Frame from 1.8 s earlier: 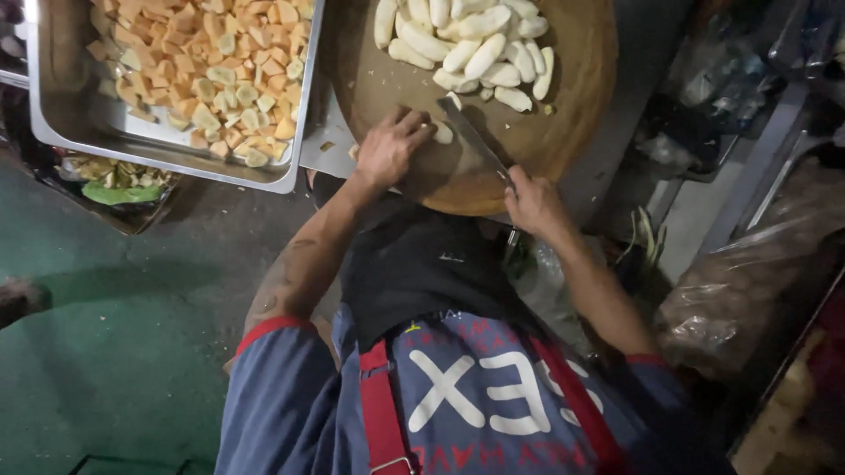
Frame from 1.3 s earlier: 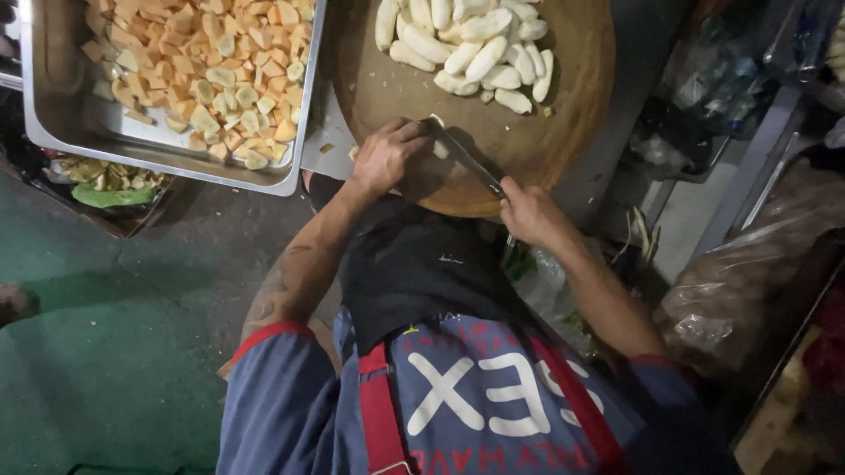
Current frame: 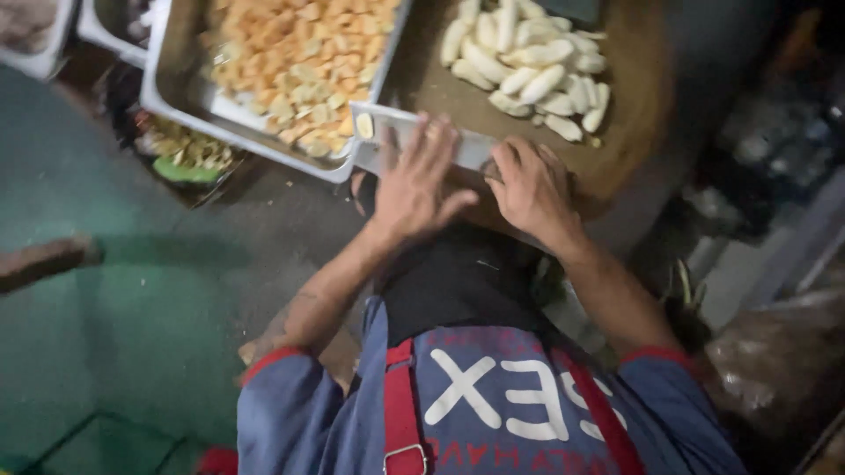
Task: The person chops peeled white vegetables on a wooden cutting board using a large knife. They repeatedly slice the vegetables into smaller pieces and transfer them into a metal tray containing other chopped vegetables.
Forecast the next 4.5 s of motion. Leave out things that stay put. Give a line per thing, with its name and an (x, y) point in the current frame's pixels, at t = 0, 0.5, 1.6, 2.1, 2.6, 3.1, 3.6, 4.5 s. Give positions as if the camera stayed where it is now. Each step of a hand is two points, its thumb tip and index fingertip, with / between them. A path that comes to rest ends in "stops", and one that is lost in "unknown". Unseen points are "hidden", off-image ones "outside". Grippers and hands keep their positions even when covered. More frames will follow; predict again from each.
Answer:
large steel cleaver: (442, 142) (492, 138) (495, 145) (483, 131) (473, 131) (472, 132) (558, 129) (493, 138)
peeled white vegetable: (510, 104) (510, 104) (510, 104) (510, 104) (510, 104) (510, 104) (519, 103) (469, 150)
left hand: (479, 197)/(457, 132) (306, 99)/(317, 111) (476, 172)/(489, 166) (470, 171)/(479, 168) (472, 172)/(465, 176) (447, 179)/(438, 181) (515, 124)/(531, 105) (476, 161)/(470, 139)
right hand: (486, 179)/(496, 158) (535, 189)/(551, 170) (514, 204)/(525, 196) (496, 197)/(508, 190) (484, 193)/(497, 184) (483, 200)/(500, 192) (549, 192)/(548, 191) (504, 198)/(516, 186)

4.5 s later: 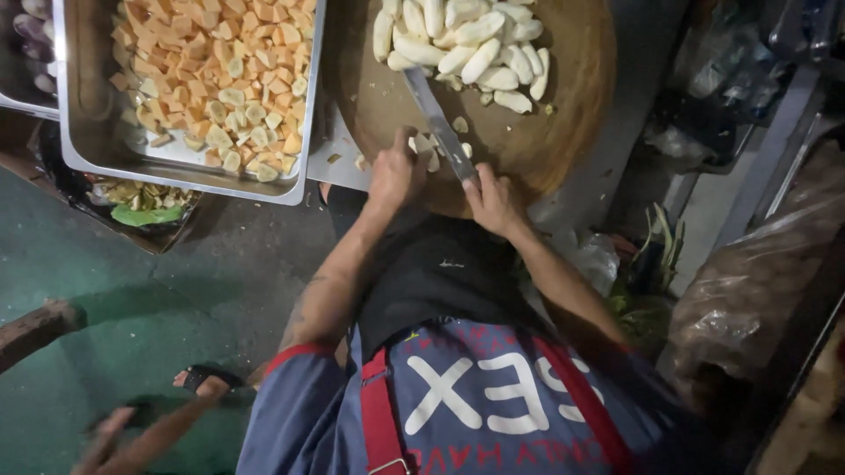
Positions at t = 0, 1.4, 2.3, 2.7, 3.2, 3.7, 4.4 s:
large steel cleaver: (441, 128) (422, 123) (427, 131) (449, 129) (508, 172) (518, 189) (480, 192)
peeled white vegetable: (421, 144) (432, 154) (445, 153) (462, 143) (476, 133) (471, 129) (467, 129)
left hand: (428, 156)/(416, 136) (426, 171)/(427, 165) (417, 173)/(418, 172) (435, 160)/(434, 158) (502, 202)/(490, 137) (502, 210)/(499, 145) (477, 152)/(484, 127)
right hand: (465, 186)/(474, 171) (444, 185)/(456, 174) (453, 193)/(469, 183) (494, 193)/(498, 169) (559, 213)/(556, 189) (577, 242)/(577, 216) (487, 231)/(499, 215)

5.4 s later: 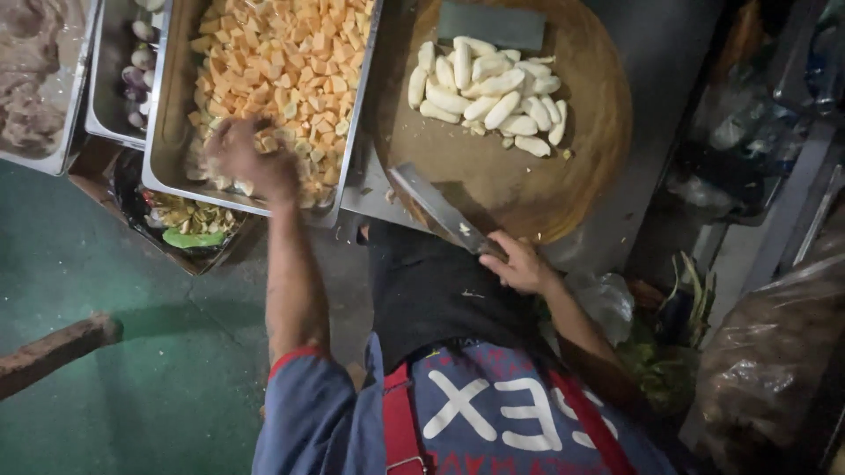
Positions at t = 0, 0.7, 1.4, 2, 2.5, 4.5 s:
large steel cleaver: (446, 214) (510, 221) (491, 203) (498, 179) (472, 175) (504, 146)
peeled white vegetable: (440, 113) (434, 130) (468, 187) (473, 195) (471, 196) (476, 191)
left hand: (273, 121)/(261, 110) (443, 148)/(451, 124) (459, 192)/(466, 190) (474, 200)/(470, 189) (470, 210)/(468, 200) (451, 134)/(462, 114)
right hand: (483, 258)/(484, 245) (522, 263)/(533, 249) (519, 253)/(524, 242) (525, 237)/(527, 215) (494, 227)/(503, 213) (510, 204)/(519, 209)

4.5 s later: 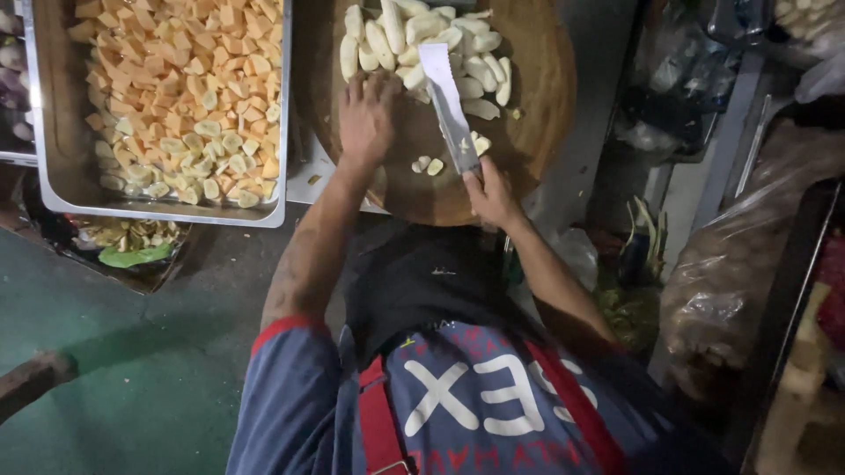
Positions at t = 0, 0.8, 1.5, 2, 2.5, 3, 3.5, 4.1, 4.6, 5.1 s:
large steel cleaver: (450, 113) (422, 137) (422, 137) (421, 138) (423, 140) (423, 140) (405, 144) (422, 135) (433, 127) (447, 126)
peeled white vegetable: (375, 82) (406, 161) (408, 158) (408, 158) (408, 158) (408, 158) (409, 163) (425, 166) stops
left hand: (392, 107)/(400, 84) (389, 154)/(402, 139) (372, 187)/(371, 167) (401, 219)/(382, 177) (392, 182)/(352, 149) (354, 172)/(314, 151) (402, 175)/(414, 169) (409, 162)/(408, 159) (408, 116)/(457, 128) (430, 126)/(436, 125)
right hand: (465, 174)/(475, 178) (445, 190)/(453, 183) (446, 194)/(453, 180) (445, 196)/(454, 179) (446, 196)/(456, 179) (445, 197)/(454, 181) (449, 189)/(456, 178) (452, 193)/(457, 175) (455, 187)/(457, 204) (464, 186)/(465, 159)

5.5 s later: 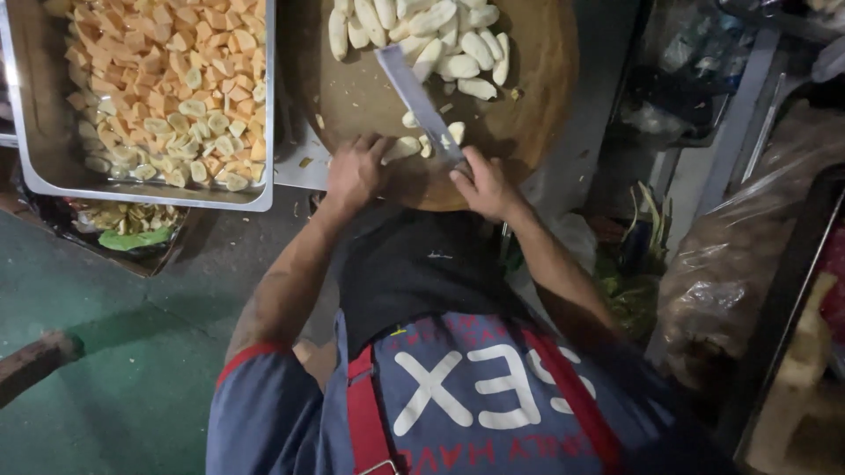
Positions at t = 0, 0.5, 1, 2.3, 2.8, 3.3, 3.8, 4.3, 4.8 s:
large steel cleaver: (421, 108) (392, 120) (394, 121) (420, 116) (479, 156) (491, 151) (517, 161) (453, 175) (426, 172)
peeled white vegetable: (400, 149) (395, 154) (395, 151) (419, 145) (432, 140) (426, 139) (437, 143) (442, 144) (410, 124)
left hand: (395, 163)/(393, 143) (394, 166)/(393, 151) (395, 164)/(393, 149) (401, 162)/(401, 148) (460, 190)/(448, 129) (432, 185)/(395, 106) (453, 173)/(430, 98) (466, 157)/(457, 118) (429, 133)/(425, 117)
right hand: (450, 175)/(458, 158) (426, 180)/(434, 159) (427, 179)/(437, 166) (476, 184)/(456, 155) (542, 205)/(519, 181) (514, 222)/(519, 193) (525, 230)/(525, 216) (476, 226)/(476, 210) (448, 219)/(451, 205)

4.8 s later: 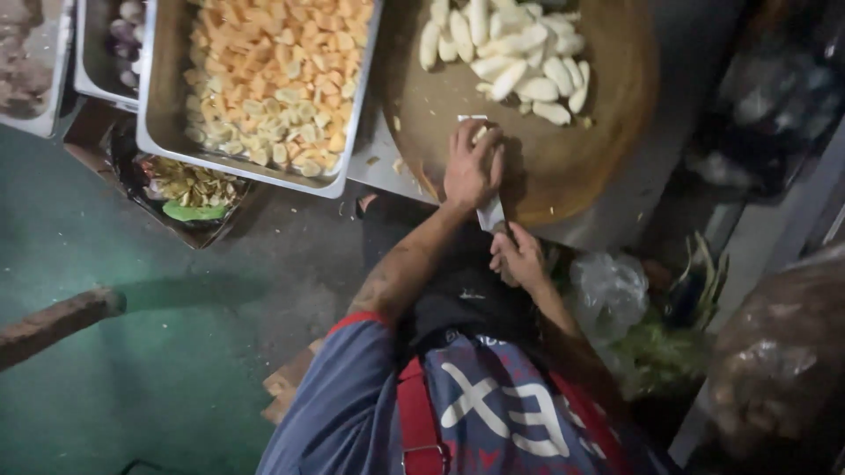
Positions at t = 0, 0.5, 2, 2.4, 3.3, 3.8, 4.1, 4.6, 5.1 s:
large steel cleaver: (486, 185) (393, 173) (518, 181) (505, 174) (476, 166) (498, 148) (495, 147) (480, 143) (475, 140)
peeled white vegetable: hidden hidden (479, 164) (492, 185) (492, 189) (491, 178) (489, 177) stops
left hand: (500, 146)/(500, 130) (303, 91)/(293, 69) (486, 169)/(480, 175) (472, 192)/(488, 182) (476, 193)/(477, 193) (484, 184)/(482, 179) (483, 189)/(482, 182) (477, 193)/(480, 179) (480, 183)/(484, 176)
right hand: (501, 233)/(504, 220) (434, 231)/(435, 206) (532, 233)/(540, 216) (530, 224)/(541, 216) (504, 213)/(512, 199) (528, 204)/(527, 180) (523, 203)/(526, 184) (504, 203)/(513, 194) (499, 199)/(508, 186)

